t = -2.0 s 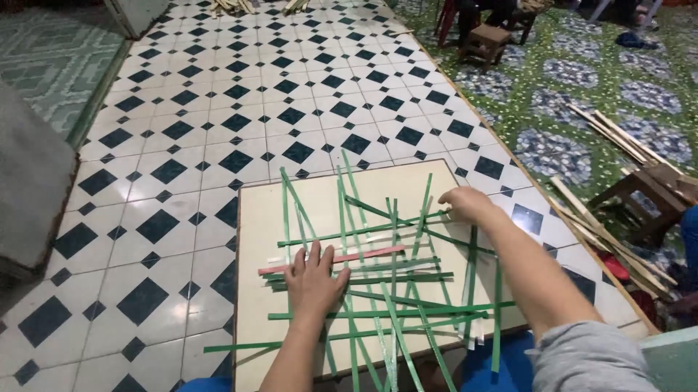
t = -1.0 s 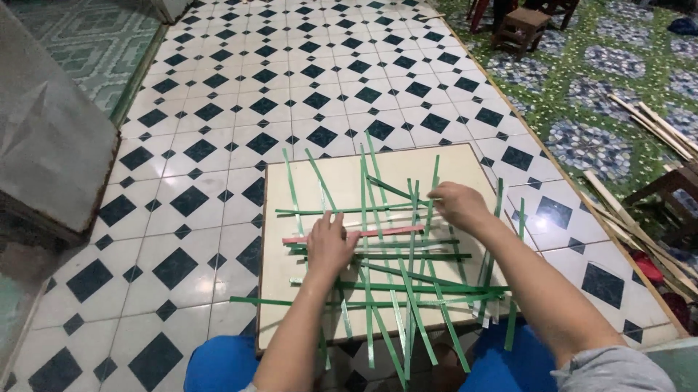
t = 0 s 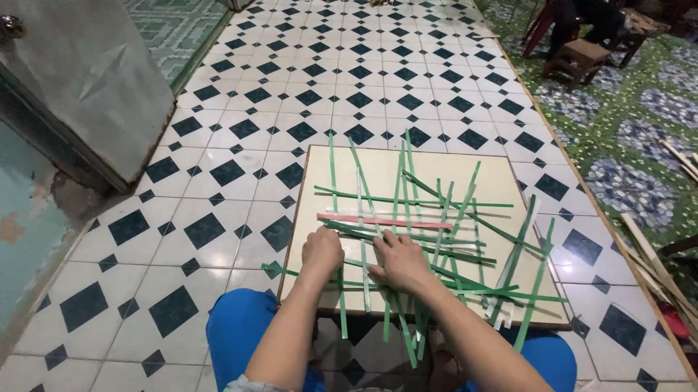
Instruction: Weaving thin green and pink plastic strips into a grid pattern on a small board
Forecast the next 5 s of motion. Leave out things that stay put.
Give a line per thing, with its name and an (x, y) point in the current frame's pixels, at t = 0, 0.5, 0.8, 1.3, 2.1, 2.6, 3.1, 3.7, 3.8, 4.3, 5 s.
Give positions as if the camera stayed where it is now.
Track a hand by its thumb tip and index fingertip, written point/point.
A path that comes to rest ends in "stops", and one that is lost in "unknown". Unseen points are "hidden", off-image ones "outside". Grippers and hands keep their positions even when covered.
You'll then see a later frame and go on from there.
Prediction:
light green plastic strip: (337, 234) (348, 234) (352, 235) (355, 237) (353, 231) stops
left hand: (337, 250)/(330, 243) (343, 252)/(346, 248) (348, 256)/(351, 250) (354, 258)/(354, 249) (361, 267)/(366, 256) (361, 269)/(367, 253) (364, 270)/(367, 257) (362, 270)/(368, 253) (362, 268)/(368, 252) (363, 270)/(374, 258) (361, 270)/(373, 262)
right hand: (369, 267)/(375, 242) (373, 268)/(376, 241) (372, 268)/(374, 242) (376, 269)/(373, 240) (386, 252)/(389, 263) (370, 256)/(377, 265) (365, 252)/(376, 259) (362, 252)/(373, 254) (368, 255)/(377, 254) (385, 246)/(397, 251) (390, 202)/(396, 206)

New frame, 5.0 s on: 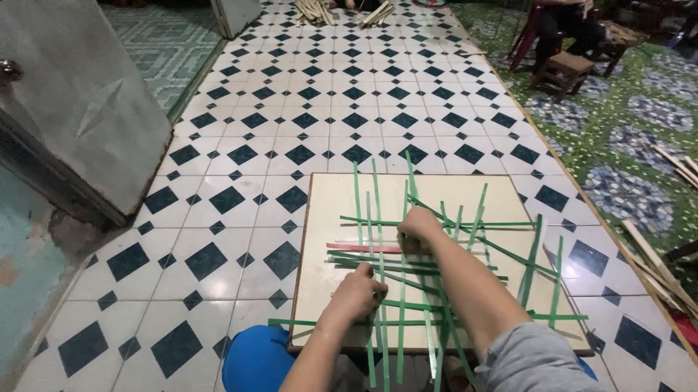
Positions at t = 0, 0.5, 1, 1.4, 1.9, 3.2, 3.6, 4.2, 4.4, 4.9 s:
green plastic strip: (462, 311) (462, 311) (462, 311) (462, 311) (462, 311) (462, 311) (460, 308) (455, 314) (453, 308) (445, 284)
left hand: (375, 303)/(386, 292) (376, 301)/(387, 295) (380, 297)/(390, 290) (392, 337)/(390, 327) (394, 321)/(392, 319) (405, 308)/(415, 304) (424, 321)/(415, 323) (413, 343)/(424, 316) (427, 357)/(440, 330) (439, 368)/(439, 333)
right hand: (400, 229)/(406, 233) (387, 231)/(390, 232) (493, 288)/(497, 290) (490, 344)/(487, 338) (464, 300)/(457, 297) (450, 278)/(446, 274) (455, 306)/(452, 302) (441, 314)/(439, 315) (447, 310)/(447, 310) (440, 288)/(443, 289)

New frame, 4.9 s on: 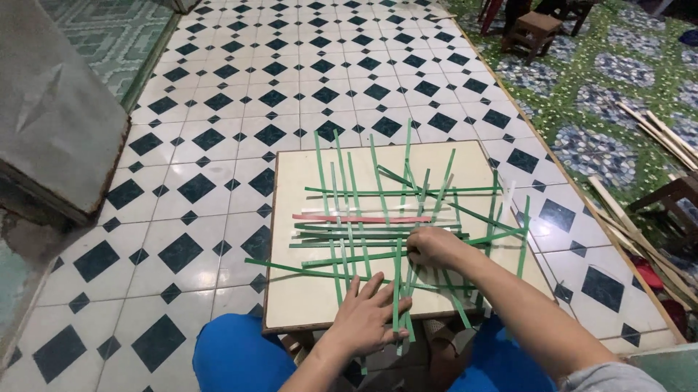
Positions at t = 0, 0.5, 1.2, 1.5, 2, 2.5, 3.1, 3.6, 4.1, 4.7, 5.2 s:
long green plastic strip: (380, 281) (380, 281) (380, 281) (380, 281) (378, 296) (375, 286) (385, 260) stops
left hand: (410, 333)/(411, 300) (409, 332)/(413, 300) (409, 327)/(416, 297) (399, 317)/(415, 288) (392, 315)/(417, 286) (411, 323)/(414, 304) (411, 330)/(415, 305) (411, 328)/(415, 303) (414, 336)/(407, 318) (406, 334)/(406, 301) (408, 334)/(406, 300)
right hand: (411, 256)/(414, 256) (400, 251)/(404, 252) (423, 277)/(422, 273) (429, 304)/(416, 289) (426, 303)/(414, 290) (432, 278)/(430, 274) (423, 258)/(430, 262) (443, 258)/(439, 259) (396, 290)/(392, 284) (412, 299)/(403, 281) (431, 295)/(433, 278)

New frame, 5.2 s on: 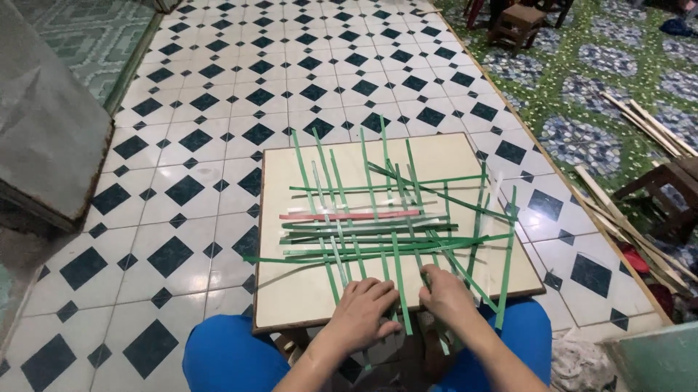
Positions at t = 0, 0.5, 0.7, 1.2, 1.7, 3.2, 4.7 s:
long light green plastic strip: (394, 226) (392, 227) (392, 229) (389, 229) (391, 229) (391, 233) (373, 235)
left hand: (399, 327)/(397, 294) (391, 331)/(395, 301) (355, 272)/(358, 263) (334, 234)/(338, 233) (343, 241)/(342, 226) (369, 263)/(358, 231) (377, 262)/(359, 227)
right hand: (421, 288)/(423, 270) (399, 290)/(398, 283) (397, 291)/(397, 266) (375, 238)/(379, 233) (376, 233)/(382, 237) (387, 275)/(396, 281) (382, 285)/(384, 264)

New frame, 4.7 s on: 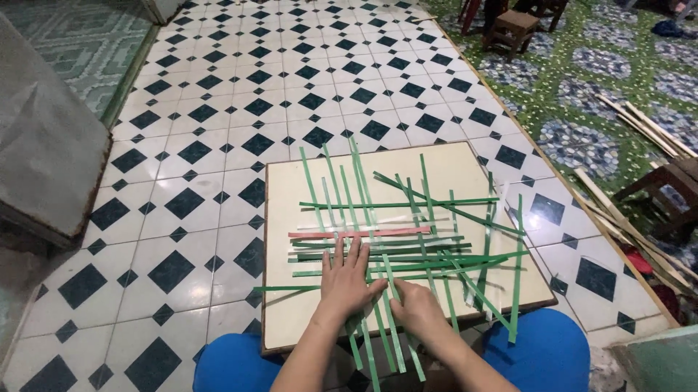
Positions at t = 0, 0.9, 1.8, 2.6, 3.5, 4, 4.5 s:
green plastic strip: (456, 265) (456, 265) (456, 265) (456, 265) (456, 265) (435, 274) (432, 278)
left hand: (387, 278)/(367, 243) (388, 278)/(370, 243) (406, 279)/(396, 244) (410, 278)/(411, 252) stops
right hand: (392, 302)/(392, 279) (396, 301)/(397, 283) (416, 294)/(415, 273) (445, 309)/(454, 292) (441, 296)/(438, 290) (444, 297)/(444, 279) (435, 311)/(437, 292)

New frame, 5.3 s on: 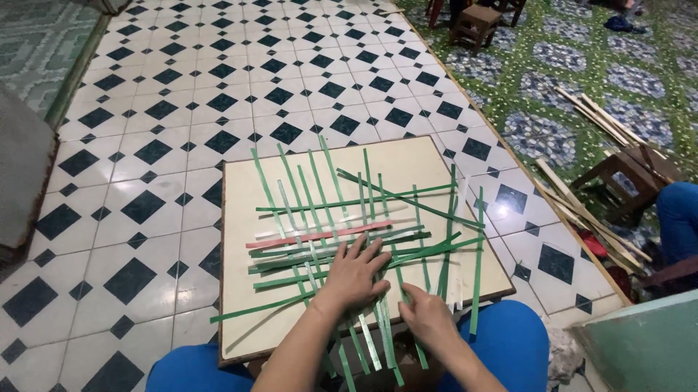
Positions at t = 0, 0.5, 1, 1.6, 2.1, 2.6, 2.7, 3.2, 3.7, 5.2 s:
green plastic strip: (398, 272) (396, 272) (398, 271) (417, 296) (439, 331) (427, 363) (425, 370) (533, 326) (523, 275) (407, 321)
left hand: (392, 282)/(392, 253) (389, 283)/(389, 259) (393, 279)/(400, 258) (389, 272)/(389, 270) (389, 269)/(389, 266) (388, 273)/(387, 275) (388, 275)/(388, 277) (390, 273)/(387, 276) (384, 275)/(387, 271) (390, 278)/(395, 269)
right hand: (401, 305)/(403, 285) (393, 194)/(392, 191) (388, 182)/(387, 184) (412, 298)/(411, 273) (433, 315)/(434, 312) (420, 312)/(422, 290) (416, 309)/(422, 279) (540, 301)/(513, 304) (482, 220)/(477, 223) (410, 315)/(410, 327)

